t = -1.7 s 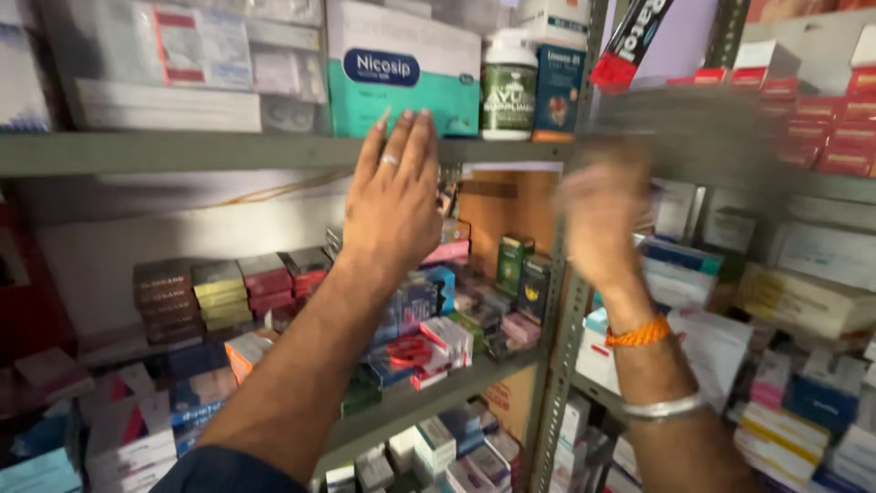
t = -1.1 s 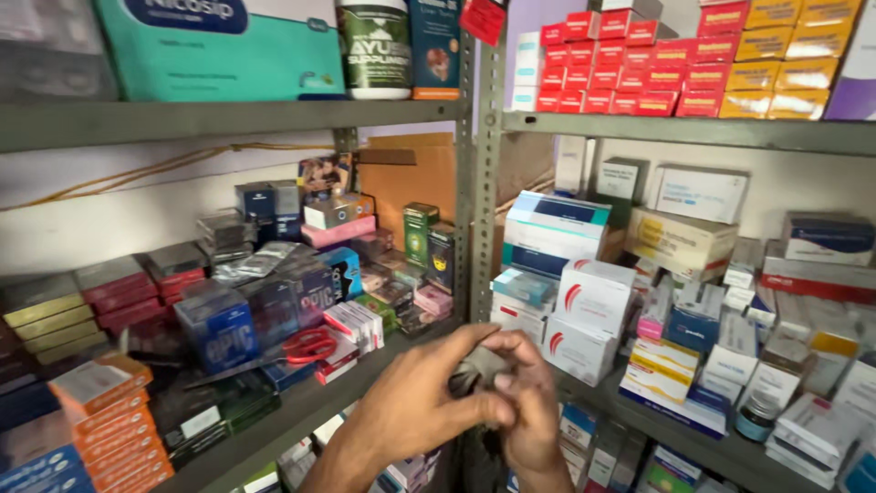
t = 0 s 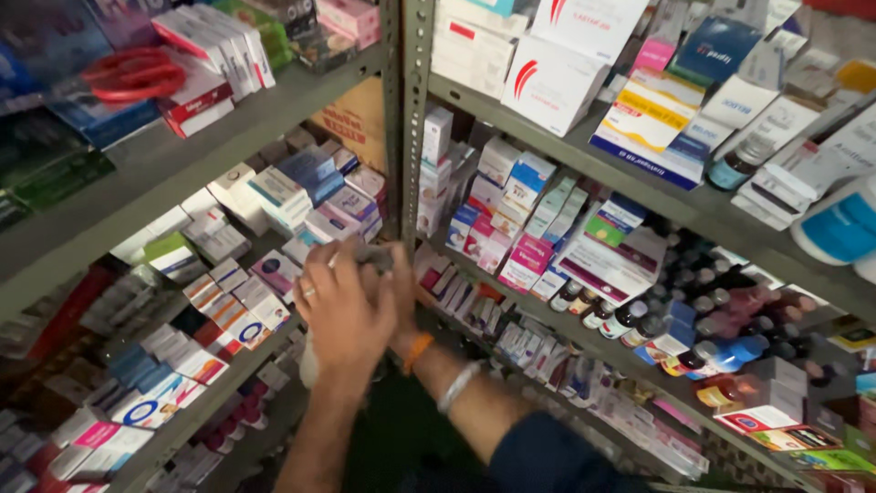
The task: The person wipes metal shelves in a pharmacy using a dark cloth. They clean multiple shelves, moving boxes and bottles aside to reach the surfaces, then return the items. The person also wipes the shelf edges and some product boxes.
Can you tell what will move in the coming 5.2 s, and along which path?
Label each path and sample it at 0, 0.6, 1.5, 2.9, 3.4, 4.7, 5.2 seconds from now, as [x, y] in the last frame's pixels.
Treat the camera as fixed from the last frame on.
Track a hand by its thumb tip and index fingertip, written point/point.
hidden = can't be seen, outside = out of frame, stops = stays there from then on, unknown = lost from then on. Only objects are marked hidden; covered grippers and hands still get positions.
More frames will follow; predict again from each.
dark grey cloth: [370, 267] [376, 331] [361, 273] [407, 10] outside outside [306, 22]
left hand: [391, 277]/[360, 243] [482, 394]/[476, 394] [362, 265]/[367, 243] [327, 120]/[312, 61] [334, 122]/[307, 55] [278, 110]/[222, 38] [284, 107]/[227, 45]
right hand: [355, 272]/[361, 256] [365, 313]/[371, 287] [407, 301]/[415, 322] [444, 52]/[468, 7] [480, 55]/outside [325, 36]/[315, 1] [330, 97]/[331, 70]

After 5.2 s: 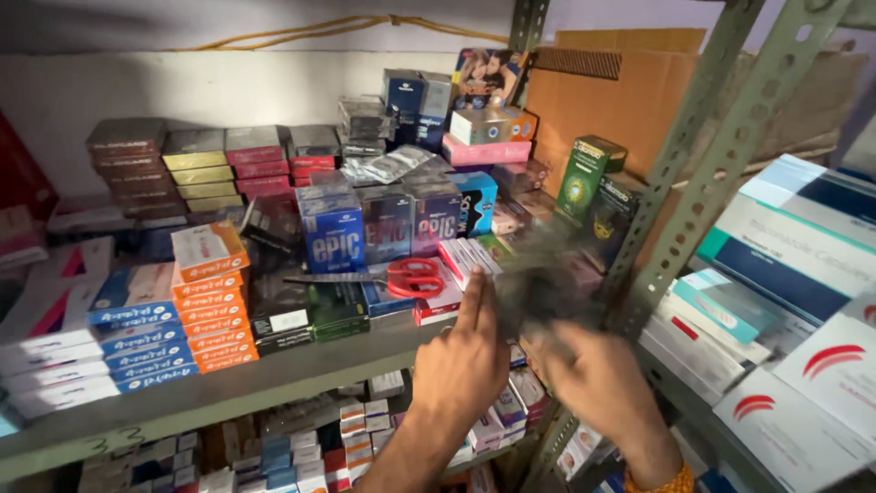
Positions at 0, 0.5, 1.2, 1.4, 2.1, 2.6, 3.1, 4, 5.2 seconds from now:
dark grey cloth: [545, 285] [416, 309] [576, 374] [285, 367] [195, 379] outside outside outside outside
left hand: [500, 340]/[481, 285] [384, 348]/[369, 308] [240, 398]/[226, 366] [164, 426]/[144, 396] outside outside outside outside outside
right hand: [540, 346]/[549, 321] [472, 382]/[460, 349] [425, 375]/[428, 335] [385, 397]/[392, 351] [235, 450]/[213, 412] outside [42, 302]/[51, 254] [3, 486]/outside outside

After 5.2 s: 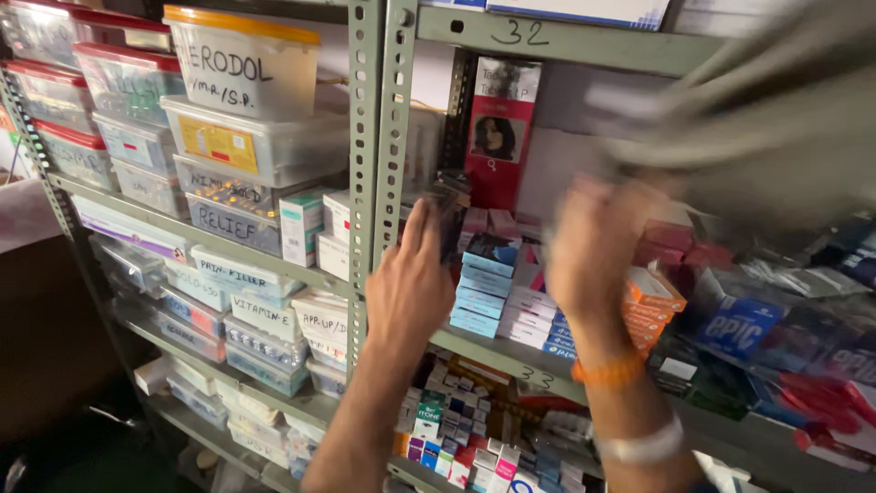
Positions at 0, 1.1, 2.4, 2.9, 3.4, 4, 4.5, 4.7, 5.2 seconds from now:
dark grey cloth: [753, 123] [594, 153] outside outside outside outside stops
silver foil packets: [810, 281] [810, 281] [810, 281] [810, 281] [842, 289] outside [769, 278] [843, 294] [839, 291]
left hand: [431, 270]/[425, 212] [491, 259]/[494, 203] [767, 382]/[762, 329] [813, 397]/[828, 355] outside outside [856, 292]/[861, 288] [815, 282]/[816, 278] [804, 276]/[803, 275]
right hand: [569, 202]/[570, 225] [674, 122]/[651, 125] outside outside outside outside outside outside outside

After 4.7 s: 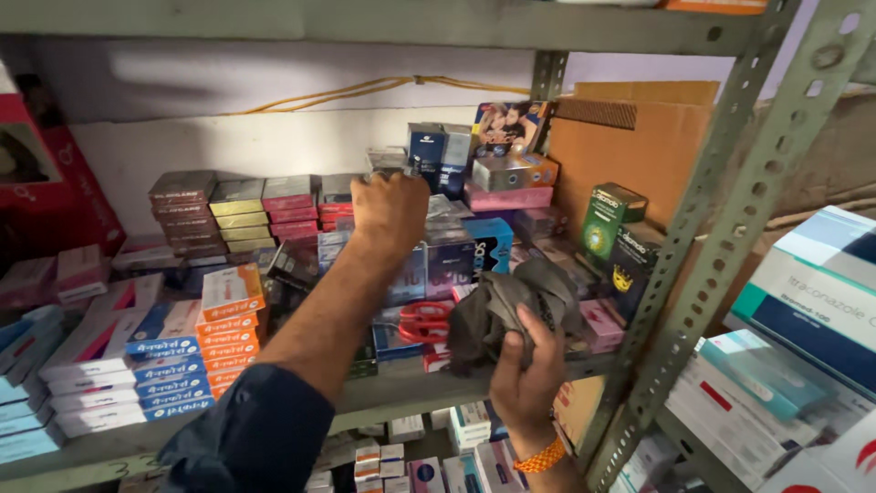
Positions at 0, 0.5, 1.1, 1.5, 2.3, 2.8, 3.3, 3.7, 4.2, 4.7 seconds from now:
dark grey cloth: [513, 312] [514, 313] [534, 324] [447, 347] [560, 133] [514, 171] [580, 180] [621, 135] [548, 171] [311, 151]
silver foil packets: [435, 210] [433, 207] [411, 209] stops
left hand: [410, 208]/[413, 203] [405, 205]/[407, 203] [466, 343]/[464, 332] [437, 354]/[441, 321] [428, 374]/[418, 347] [435, 376]/[426, 349] [433, 380]/[425, 351] [430, 382]/[422, 355] [400, 393]/[388, 361] [282, 406]/[269, 385]
right hand: [513, 333]/[523, 309] [510, 333]/[522, 310] [524, 368]/[544, 351] [444, 427]/[466, 351] [556, 150]/[590, 123] [533, 181]/[539, 154] [550, 203]/[571, 179] [563, 215]/[594, 184] [470, 198]/[521, 161] [325, 134]/[344, 105]

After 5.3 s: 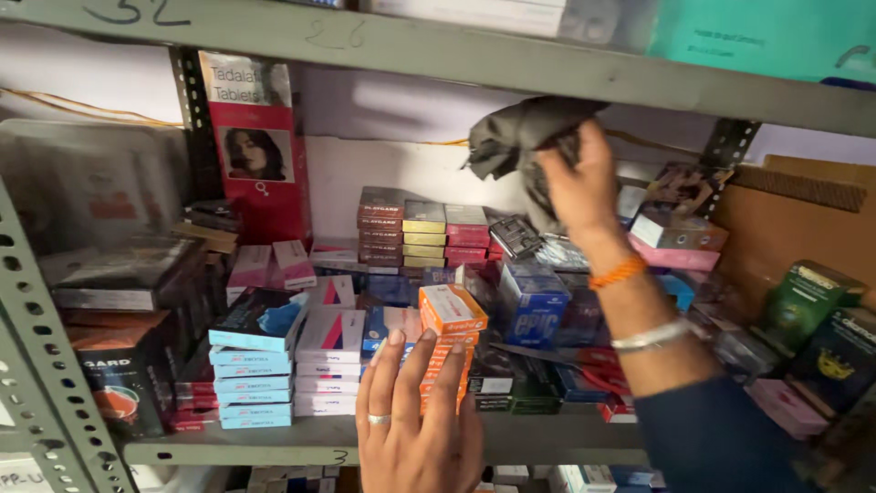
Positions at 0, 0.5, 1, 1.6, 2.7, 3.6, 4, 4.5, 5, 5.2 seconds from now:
dark grey cloth: [531, 144] [661, 369] [652, 469] [666, 471] [643, 474] [659, 479] [666, 486] [681, 485] [673, 480] [651, 478]
left hand: [465, 392]/[456, 342] [634, 412]/[661, 288] [535, 233]/[541, 221] [508, 234]/[513, 215] [511, 229]/[512, 223] [504, 233]/[510, 223] [550, 242]/[571, 194] [554, 227]/[572, 202] [554, 235]/[561, 195] [549, 220]/[553, 203]
right hand: [540, 143]/[550, 123] [658, 378]/[652, 317] [709, 459]/[729, 437] [711, 472]/[720, 450] [685, 475]/[697, 461] [697, 484]/[706, 468] outside/[711, 476] [711, 492]/[715, 463] outside/[710, 473] [691, 489]/[702, 462]

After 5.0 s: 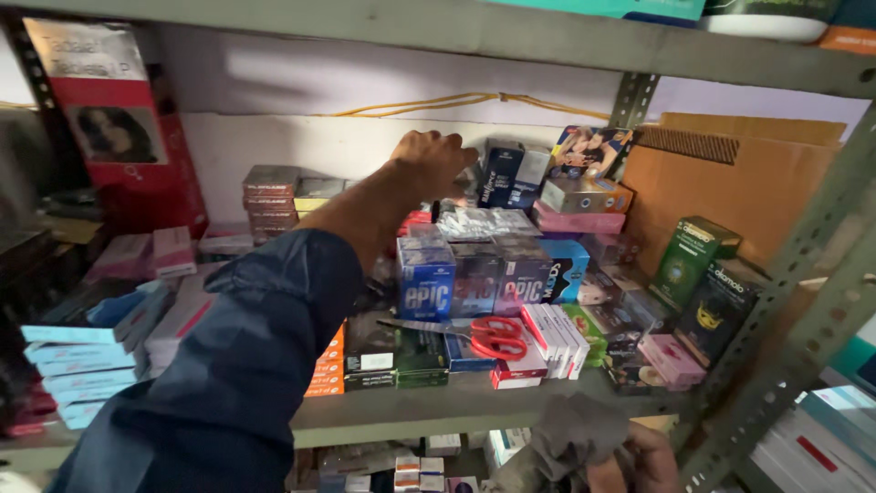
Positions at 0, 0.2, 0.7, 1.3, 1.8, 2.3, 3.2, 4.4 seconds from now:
dark grey cloth: [575, 441] [558, 441] [585, 452] [570, 389] [383, 387] [251, 159] [254, 190] [650, 321]
left hand: [460, 206]/[466, 164] [455, 191]/[459, 172] [466, 184]/[466, 158] [573, 400]/[568, 323] [346, 378]/[310, 345] [233, 355]/[214, 324] [249, 298]/[144, 209] [192, 453]/[138, 413]
right hand: [598, 459]/[608, 430] [593, 447]/[605, 420] [613, 454]/[624, 423] [569, 397]/[582, 327] [415, 359]/[393, 250] [280, 138]/[281, 121] [286, 198]/[251, 126] [637, 308]/[694, 250]

